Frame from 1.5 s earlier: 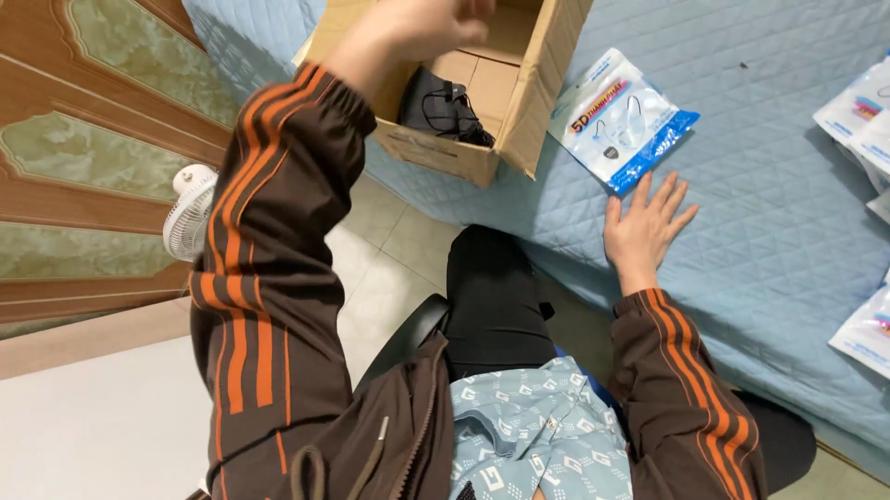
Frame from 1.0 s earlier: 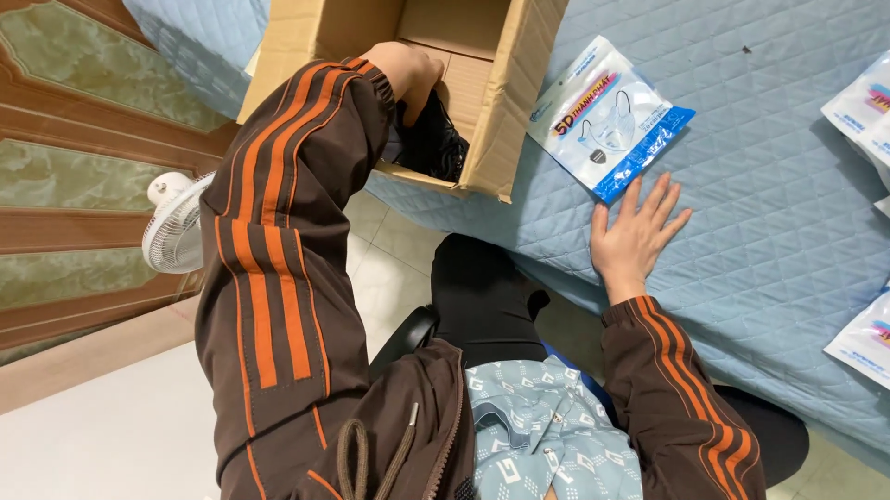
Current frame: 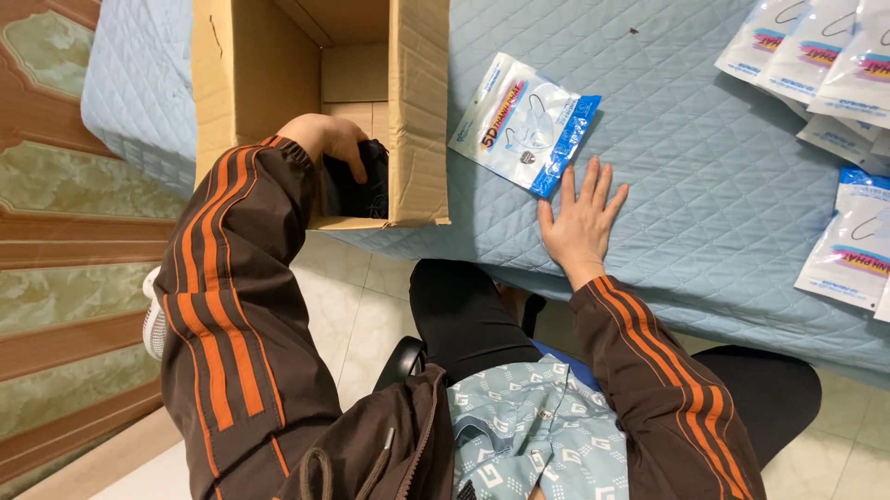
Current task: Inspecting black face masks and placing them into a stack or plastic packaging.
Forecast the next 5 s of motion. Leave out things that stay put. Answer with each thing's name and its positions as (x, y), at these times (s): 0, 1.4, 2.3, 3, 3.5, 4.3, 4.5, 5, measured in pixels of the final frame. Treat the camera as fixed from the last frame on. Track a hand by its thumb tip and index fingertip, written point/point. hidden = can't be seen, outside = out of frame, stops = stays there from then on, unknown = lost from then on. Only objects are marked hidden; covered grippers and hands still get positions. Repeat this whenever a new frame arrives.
stack of black face masks: (356, 181) (567, 371) (645, 414) (669, 405) (660, 396) (658, 406) (636, 376) (653, 380)
left hand: (366, 188)/(369, 156) (542, 351)/(529, 304) (564, 416)/(556, 397) (522, 288)/(513, 303) (654, 431)/(655, 428) (614, 396)/(637, 380) (591, 345)/(592, 324) (611, 345)/(609, 313)
right hand: (541, 202)/(568, 167) (638, 330)/(576, 301) (680, 405)/(650, 377) (696, 392)/(670, 364) (684, 370)/(654, 347) (710, 407)/(626, 378) (684, 403)/(638, 406) (701, 396)/(650, 362)

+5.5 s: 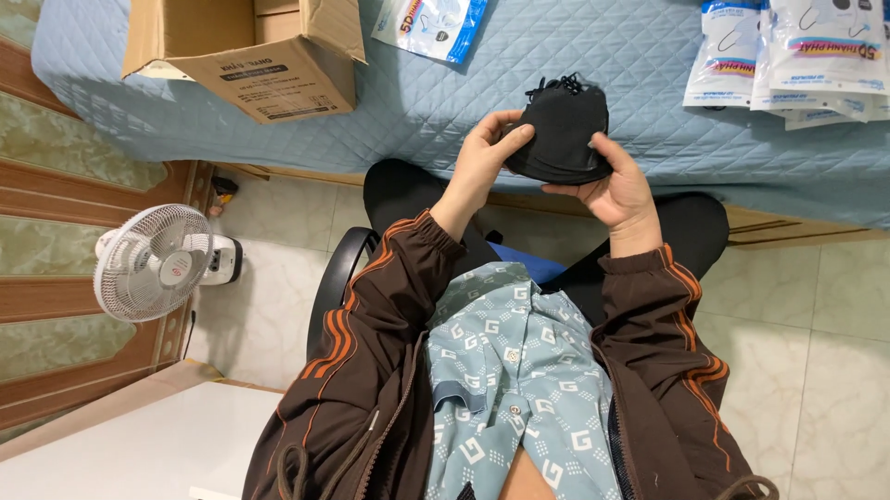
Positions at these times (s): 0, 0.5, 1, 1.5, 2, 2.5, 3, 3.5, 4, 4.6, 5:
stack of black face masks: (562, 133) (581, 112) (579, 125) (576, 135) (603, 123) (637, 105) (630, 116) (619, 117) (619, 114) (610, 125) (614, 133)
black face mask: hidden hidden hidden hidden (603, 42) (540, 64) stops
left hand: (531, 128)/(525, 113) (542, 120)/(521, 116) (534, 123)/(521, 115) (528, 135)/(525, 126) (528, 91)/(525, 99) (501, 90)/(500, 83) (498, 90)/(506, 80) (546, 103)/(537, 52) (539, 88)/(524, 54) (561, 134)/(554, 106) (539, 121)/(539, 110)
right hand: (604, 136)/(568, 131) (604, 135)/(580, 113) (593, 150)/(585, 128) (586, 159)/(581, 137) (608, 135)/(605, 134) (649, 128)/(644, 112) (643, 142)/(637, 127) (632, 143)/(626, 126) (628, 141)/(621, 129) (613, 156)/(613, 132) (615, 157)/(612, 142)

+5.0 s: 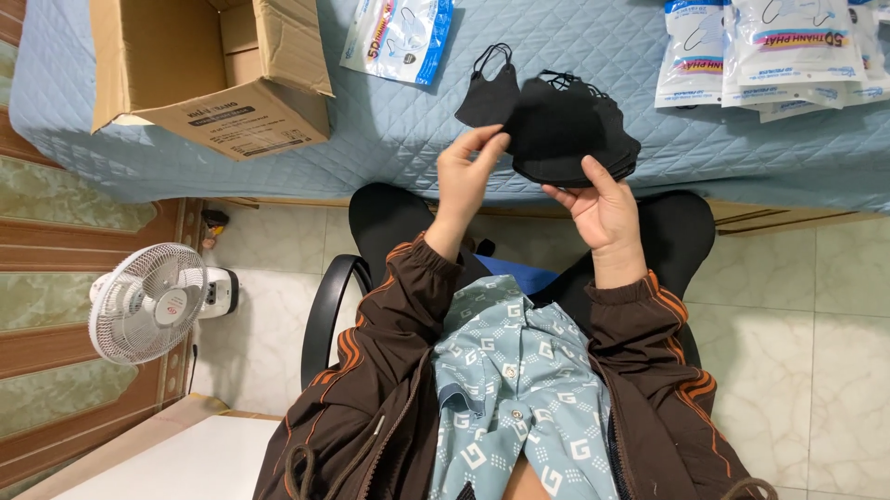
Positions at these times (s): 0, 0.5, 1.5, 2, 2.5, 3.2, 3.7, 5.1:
stack of black face masks: (584, 142) (613, 140) (602, 143) (578, 153) (575, 156) (572, 157) (577, 162) (611, 148)
black face mask: (551, 119) (487, 72) (495, 103) (495, 103) (495, 103) (495, 103) (495, 103) hidden
black face mask: hidden hidden hidden hidden hidden hidden (541, 153) (493, 96)
left hand: (506, 138)/(505, 127) (455, 87)/(452, 70) (494, 120)/(481, 103) (515, 163)/(516, 149) (520, 175)/(507, 172) (520, 176)/(508, 166) (504, 171)/(507, 171) (468, 105)/(468, 90)
right hand: (588, 165)/(583, 150) (624, 157)/(617, 150) (614, 168)/(609, 152) (586, 178)/(583, 159) (581, 181)/(578, 163) (579, 182)/(576, 160) (576, 183)/(575, 158) (620, 168)/(615, 158)

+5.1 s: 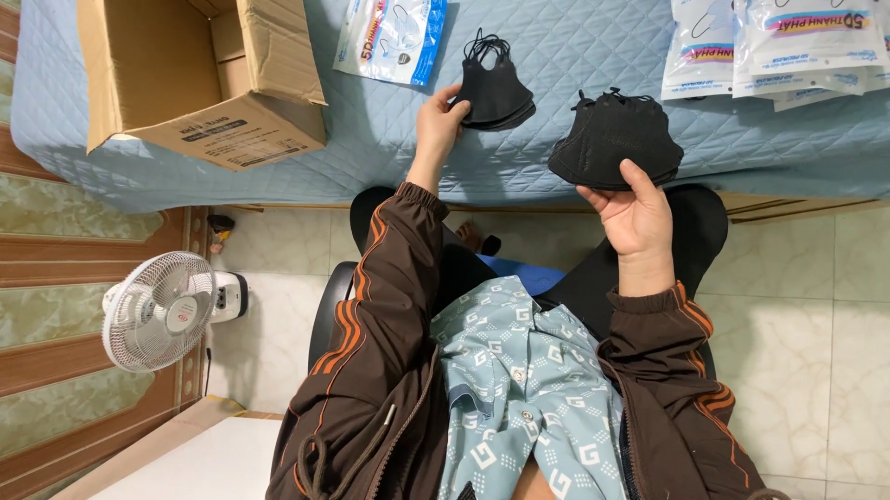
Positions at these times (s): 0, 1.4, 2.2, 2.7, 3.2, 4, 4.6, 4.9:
stack of black face masks: (615, 143) (572, 158) (586, 157) (599, 151) (606, 148) (607, 149) (585, 156) (580, 161)
black face mask: hidden hidden (541, 153) (489, 123) (495, 64) (492, 98) stops
left hand: (466, 102)/(465, 86) (525, 176)/(511, 165) (501, 163)/(503, 157) (451, 145)/(450, 130) (460, 88)/(459, 62) (465, 102)/(452, 90) (538, 171)/(532, 153) (532, 180)/(520, 169)
right hand: (624, 164)/(618, 153) (575, 184)/(577, 159) (581, 180)/(582, 155) (606, 175)/(606, 159) (614, 168)/(611, 154) (614, 171)/(612, 156) (589, 180)/(590, 158) (581, 182)/(583, 158)

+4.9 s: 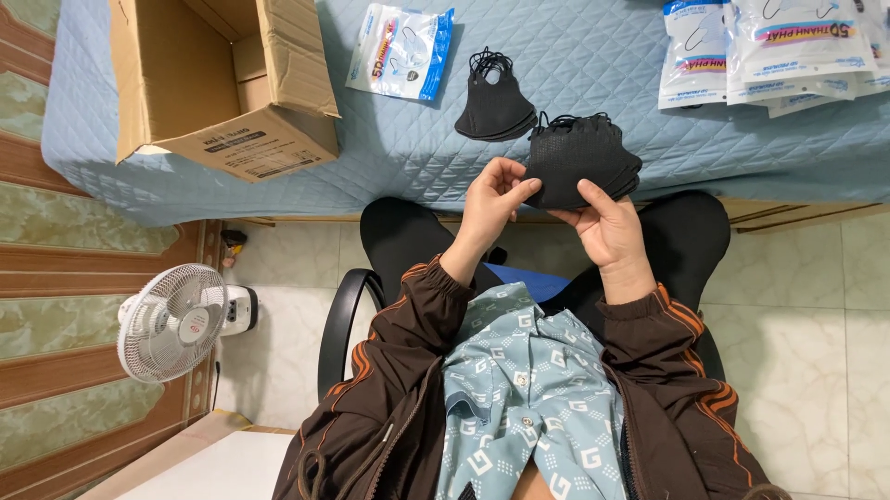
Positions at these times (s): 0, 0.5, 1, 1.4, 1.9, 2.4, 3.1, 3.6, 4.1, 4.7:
stack of black face masks: (581, 164) (587, 167) (610, 156) (608, 158) (609, 155) (605, 158) (600, 161) (597, 162) (577, 168) (571, 168)
black face mask: hidden (557, 158) (495, 146) (503, 139) (496, 107) stops
left hand: (536, 182)/(524, 172) (521, 176)/(521, 178) (471, 162)/(470, 152) (478, 145)/(476, 123) (473, 114)/(468, 98) (472, 113)/(469, 99) (488, 146)/(463, 108) (513, 151)/(511, 141) (536, 187)/(531, 169) (526, 184)/(525, 164)
right hand: (583, 185)/(584, 162) (582, 184)/(582, 158) (617, 174)/(618, 159) (616, 174)/(614, 160) (614, 173)/(613, 159) (610, 175)/(609, 159) (610, 178)/(609, 163) (606, 179)/(604, 163) (582, 189)/(584, 167) (590, 186)/(581, 163)

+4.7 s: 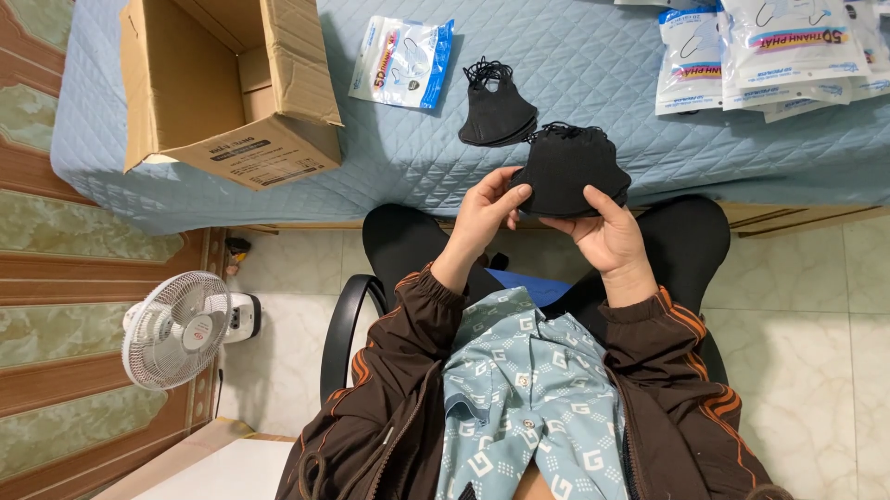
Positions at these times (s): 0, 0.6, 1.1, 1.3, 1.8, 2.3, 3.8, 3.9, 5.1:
stack of black face masks: (570, 172) (572, 172) (582, 173) (582, 173) (583, 172) (583, 171) (600, 165) (599, 166) (581, 172)
black face mask: hidden hidden (546, 168) (543, 168) (533, 166) (532, 166) (502, 90) (502, 111) (499, 116)
left hand: (526, 188)/(525, 169) (518, 182)/(510, 179) (506, 180)/(507, 177) (504, 180)/(507, 175) (495, 178)/(497, 173) (493, 178)/(495, 173) (472, 109)/(472, 99) (476, 118)/(474, 108) (511, 169)/(514, 163)
right hand: (589, 190)/(580, 167) (585, 193)/(578, 172) (585, 193)/(578, 170) (584, 193)/(577, 170) (588, 191)/(582, 170) (589, 191)/(585, 171) (611, 184)/(605, 174) (613, 186)/(608, 176) (596, 193)/(591, 175)

